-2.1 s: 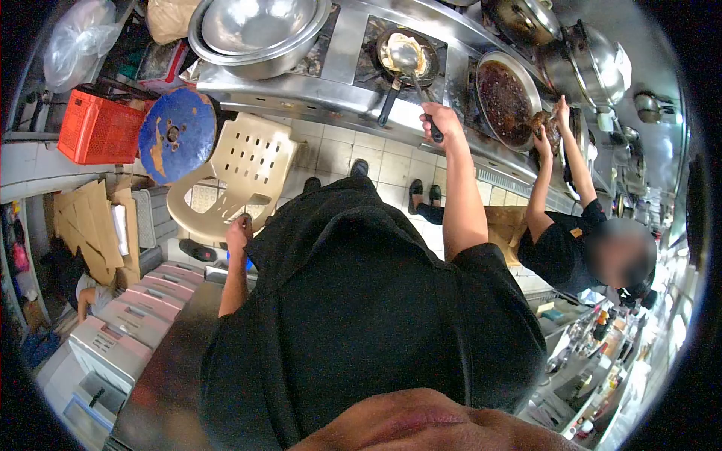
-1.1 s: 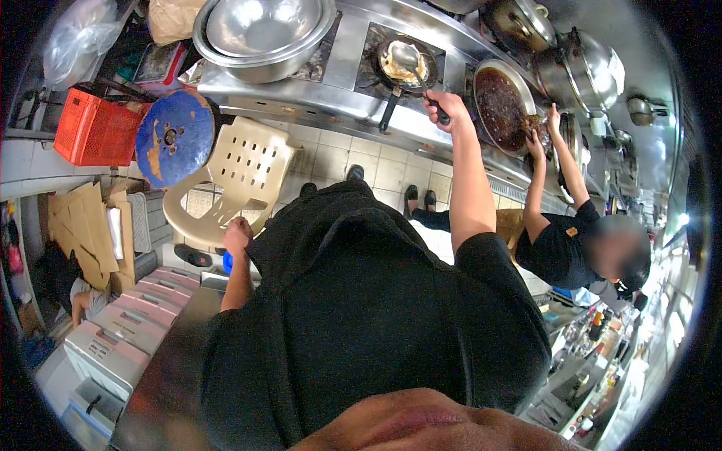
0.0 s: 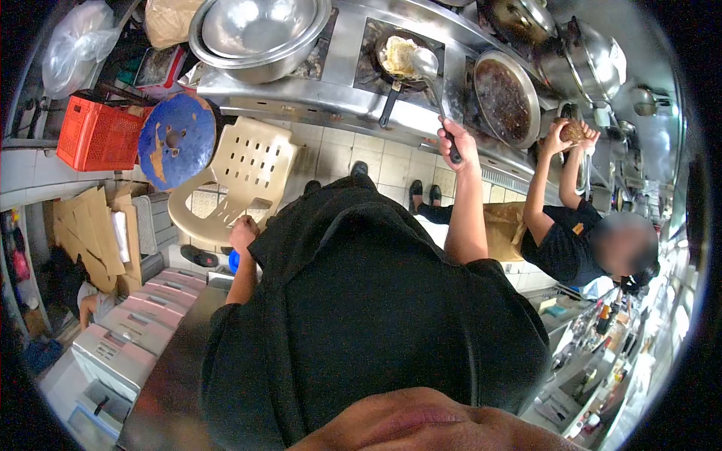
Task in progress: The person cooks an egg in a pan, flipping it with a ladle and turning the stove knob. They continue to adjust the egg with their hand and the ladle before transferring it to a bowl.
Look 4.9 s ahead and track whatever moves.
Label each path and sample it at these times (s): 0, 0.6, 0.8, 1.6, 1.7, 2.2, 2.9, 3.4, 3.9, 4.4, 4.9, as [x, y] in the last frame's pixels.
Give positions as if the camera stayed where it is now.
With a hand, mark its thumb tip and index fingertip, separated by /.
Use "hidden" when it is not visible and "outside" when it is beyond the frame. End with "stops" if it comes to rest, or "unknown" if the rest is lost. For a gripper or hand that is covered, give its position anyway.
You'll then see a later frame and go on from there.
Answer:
metal ladle with black handle: [434, 92] [431, 95] [426, 89] [423, 92] [426, 93] [414, 87] [412, 86] [419, 76] [412, 79] [427, 70] [427, 85]
right hand: [446, 121]/[442, 121] [439, 118]/[435, 115] [434, 114]/[432, 107] [429, 113]/[430, 105] [433, 110]/[434, 101] [421, 105]/[421, 99] [417, 107]/[421, 99] [425, 95]/[428, 85] [416, 95]/[420, 87] [436, 91]/[437, 86] [434, 101]/[433, 95]

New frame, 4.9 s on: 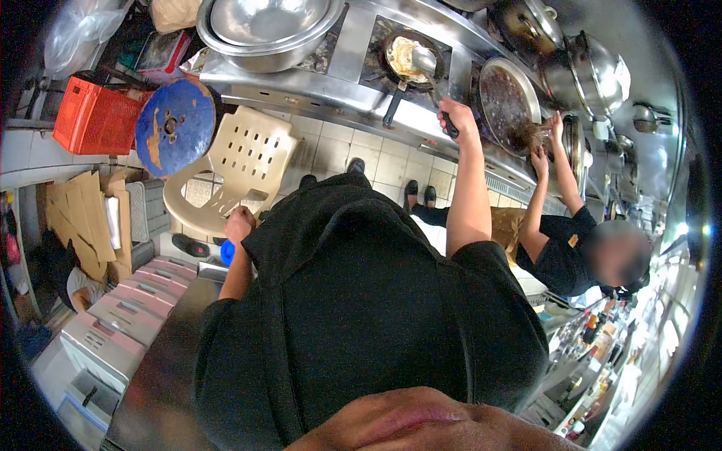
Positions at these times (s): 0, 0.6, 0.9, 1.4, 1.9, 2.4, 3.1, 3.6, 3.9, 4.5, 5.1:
metal ladle with black handle: [434, 87] [434, 92] [434, 96] [433, 95] [455, 100] [457, 94] [458, 91] [456, 89] [462, 88] [458, 90] [448, 83]
right hand: [439, 103]/[439, 97] [447, 95]/[445, 97] [450, 104]/[450, 109] [443, 110]/[439, 108] [467, 126]/[466, 116] [477, 119]/[472, 105] [489, 118]/[479, 103] [485, 115]/[475, 98] [491, 113]/[479, 97] [486, 116]/[477, 100] [468, 107]/[464, 99]

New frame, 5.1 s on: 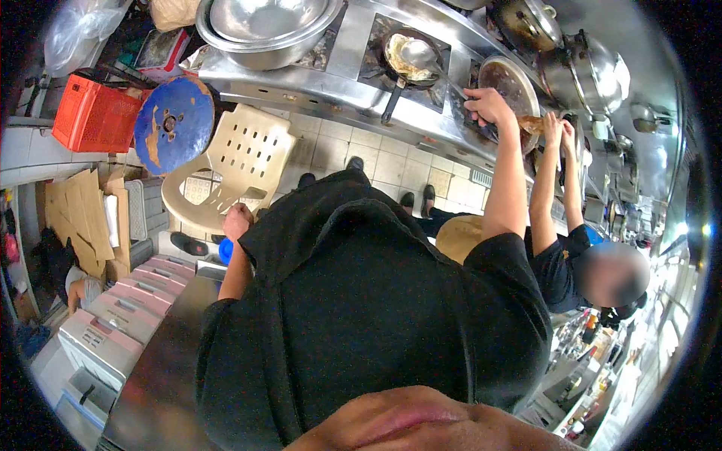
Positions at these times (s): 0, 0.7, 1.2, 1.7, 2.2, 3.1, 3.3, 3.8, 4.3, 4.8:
metal ladle with black handle: [447, 80] [438, 93] [436, 92] [438, 90] [431, 75] [436, 74] [429, 73] [427, 76] [439, 78] [446, 76]
right hand: [467, 104]/[463, 96] [457, 112]/[453, 104] [452, 112]/[450, 111] [454, 111]/[450, 104] [444, 96]/[445, 99] [449, 93]/[447, 95] [445, 91]/[443, 97] [440, 95]/[441, 102] [450, 97]/[449, 101] [458, 99]/[458, 94]

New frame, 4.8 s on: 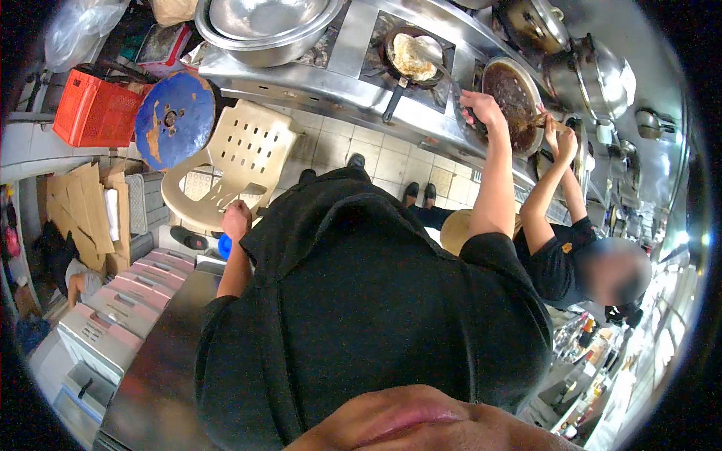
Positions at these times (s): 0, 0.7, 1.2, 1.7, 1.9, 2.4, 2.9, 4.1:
metal ladle with black handle: [449, 77] [449, 85] [443, 95] [445, 87] [438, 91] [460, 87] [449, 78] [442, 82]
left hand: [243, 204]/[243, 205] [243, 204]/[243, 205] [243, 204]/[242, 204] [243, 204]/[244, 204] [243, 204]/[243, 204] [256, 196]/[254, 197] [277, 184]/[275, 185] [266, 189]/[264, 189]
right hand: [461, 100]/[461, 95] [459, 109]/[456, 101] [458, 118]/[454, 117] [462, 115]/[458, 106] [454, 117]/[451, 108] [472, 130]/[477, 118] [469, 126]/[470, 112] [483, 125]/[473, 111]

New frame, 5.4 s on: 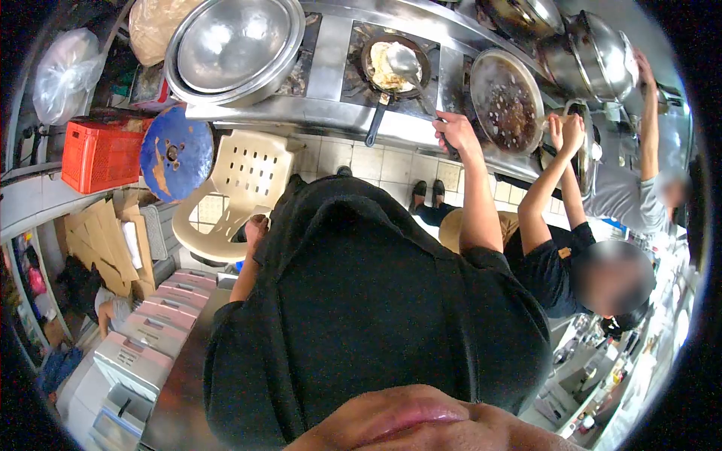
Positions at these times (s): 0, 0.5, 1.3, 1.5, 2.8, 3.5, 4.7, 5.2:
metal ladle with black handle: [423, 95] [417, 88] [416, 101] [406, 108] [406, 91] [403, 88] [417, 106] [429, 102]
left hand: [266, 218]/[264, 218] [268, 218]/[268, 219] [282, 200]/[281, 198] [298, 192]/[297, 189] [381, 137]/[385, 136] [375, 136]/[382, 135] [372, 135]/[373, 139] [318, 159]/[322, 160]
right hand: [437, 123]/[434, 116] [428, 113]/[429, 102] [423, 136]/[428, 125] [409, 144]/[417, 130] [411, 130]/[412, 119] [407, 128]/[409, 119] [427, 143]/[429, 139] [438, 134]/[440, 127]

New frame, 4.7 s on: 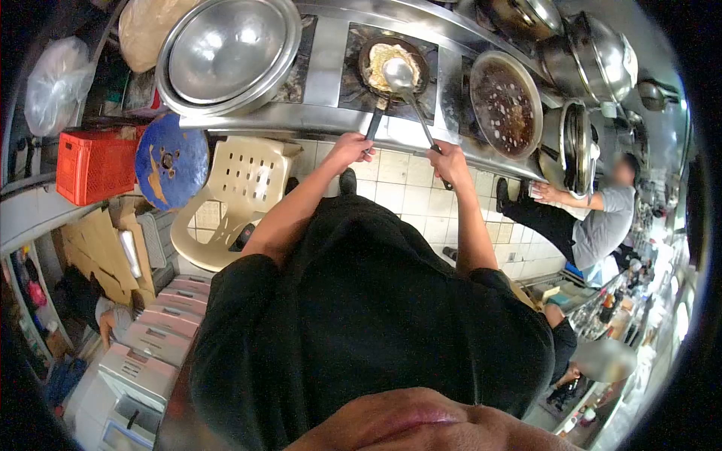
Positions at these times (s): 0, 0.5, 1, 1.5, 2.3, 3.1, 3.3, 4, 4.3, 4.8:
metal ladle with black handle: [417, 113] [430, 108] [428, 104] [423, 108] [423, 111] [430, 110] [433, 108] [445, 121] [451, 119] [454, 113]
left hand: [372, 142]/[372, 146] [317, 166]/[321, 167] [288, 184]/[289, 182] [280, 201]/[281, 200] [274, 224]/[273, 225] [276, 228]/[275, 228] [277, 226]/[276, 229] [396, 113]/[393, 107] [395, 104]/[394, 99] [401, 74]/[398, 75]
right hand: [428, 151]/[430, 145] [439, 140]/[440, 132] [437, 140]/[436, 132] [433, 146]/[431, 138] [428, 146]/[428, 139] [430, 154]/[437, 139] [434, 155]/[442, 138] [446, 167]/[449, 157] [453, 168]/[457, 158] [456, 160]/[462, 146]

